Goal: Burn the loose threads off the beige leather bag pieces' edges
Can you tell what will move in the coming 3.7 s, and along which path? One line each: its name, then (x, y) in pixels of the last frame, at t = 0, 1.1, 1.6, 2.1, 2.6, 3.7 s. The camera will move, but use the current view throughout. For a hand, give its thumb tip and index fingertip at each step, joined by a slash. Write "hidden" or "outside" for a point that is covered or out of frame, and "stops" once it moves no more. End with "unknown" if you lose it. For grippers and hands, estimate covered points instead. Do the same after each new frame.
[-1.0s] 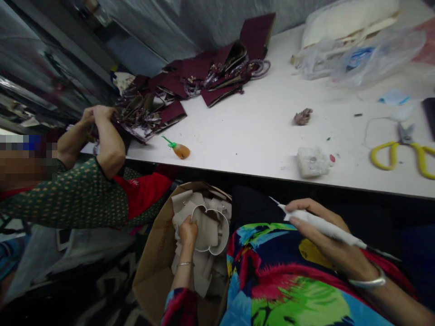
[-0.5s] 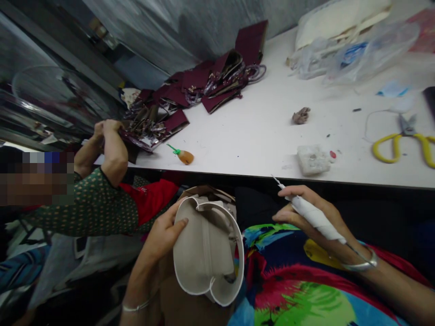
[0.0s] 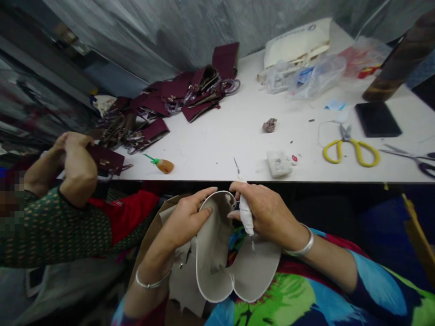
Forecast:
beige leather bag piece: (230, 254) (236, 248) (240, 241) (225, 224) (267, 220) (269, 215)
white wrapped thread-burning tool: (245, 210) (274, 205) (280, 199) (340, 176) (324, 171) (332, 166)
left hand: (212, 213)/(216, 192) (250, 212)/(263, 193) (251, 193)/(251, 193) (228, 174)/(226, 176) (277, 183)/(274, 187) (282, 184)/(277, 187)
right hand: (231, 216)/(229, 194) (252, 203)/(256, 189) (260, 190)/(261, 180) (322, 167)/(308, 165) (298, 165)/(302, 169) (311, 160)/(307, 165)

